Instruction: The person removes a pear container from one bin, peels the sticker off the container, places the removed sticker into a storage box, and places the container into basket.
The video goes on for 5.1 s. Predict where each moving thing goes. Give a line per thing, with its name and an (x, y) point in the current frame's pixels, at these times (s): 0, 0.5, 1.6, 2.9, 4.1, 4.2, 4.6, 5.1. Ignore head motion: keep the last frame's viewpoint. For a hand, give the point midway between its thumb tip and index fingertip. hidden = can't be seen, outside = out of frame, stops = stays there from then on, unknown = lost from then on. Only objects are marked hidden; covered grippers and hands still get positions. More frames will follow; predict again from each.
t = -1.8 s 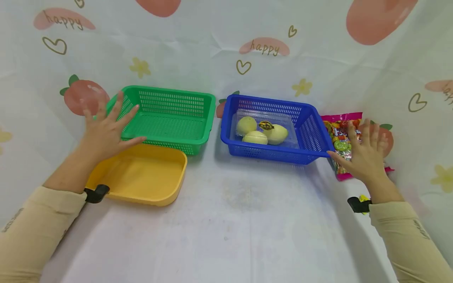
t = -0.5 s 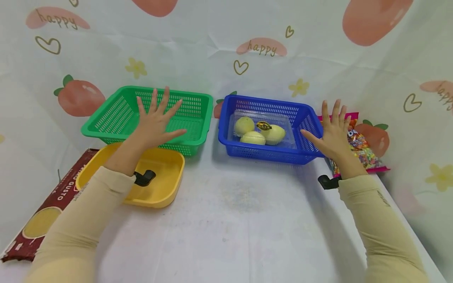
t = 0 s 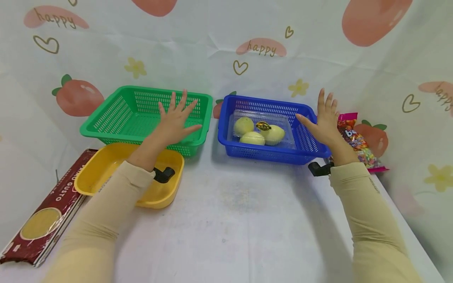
black and gold sticker: (263, 126) (263, 126) (263, 126) (263, 126) (264, 122) (264, 122) (266, 121) (267, 116)
left hand: (196, 113) (211, 113) (230, 117) (223, 120) stops
right hand: (310, 101) (305, 90) (287, 108) (283, 123) (286, 116) (286, 116) (285, 114) (289, 110)

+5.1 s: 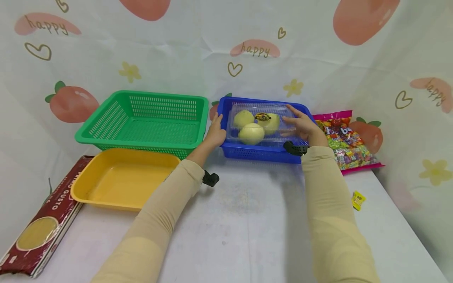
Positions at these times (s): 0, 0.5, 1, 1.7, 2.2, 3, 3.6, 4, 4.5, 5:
clear plastic container of pears: (263, 125) (266, 122) (268, 119) (268, 119) (266, 118) (264, 124) (260, 135) (255, 151) (254, 164) (247, 182)
black and gold sticker: (263, 117) (268, 112) (269, 110) (268, 109) (268, 108) (266, 115) (262, 128) (257, 144) (255, 159) (249, 176)
left hand: (219, 121) (221, 117) (233, 101) (241, 105) (239, 104) (234, 106) (228, 123) (222, 138) (220, 156) (215, 174)
right hand: (284, 110) (290, 107) (293, 104) (296, 101) (296, 103) (298, 108) (295, 123) (291, 139) (289, 153) (277, 170)

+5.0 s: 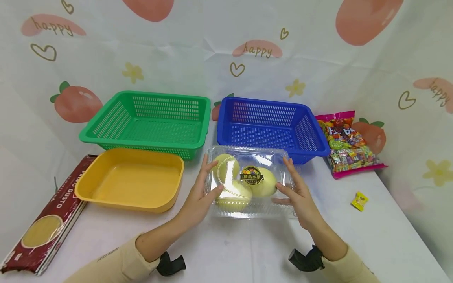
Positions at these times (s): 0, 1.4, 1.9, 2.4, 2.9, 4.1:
clear plastic container of pears: (249, 182) (243, 192) stops
black and gold sticker: (251, 176) (243, 186) stops
left hand: (217, 173) (211, 185) (212, 185) unknown
right hand: (279, 170) (267, 184) (267, 184) (267, 184) (268, 183) (259, 161)

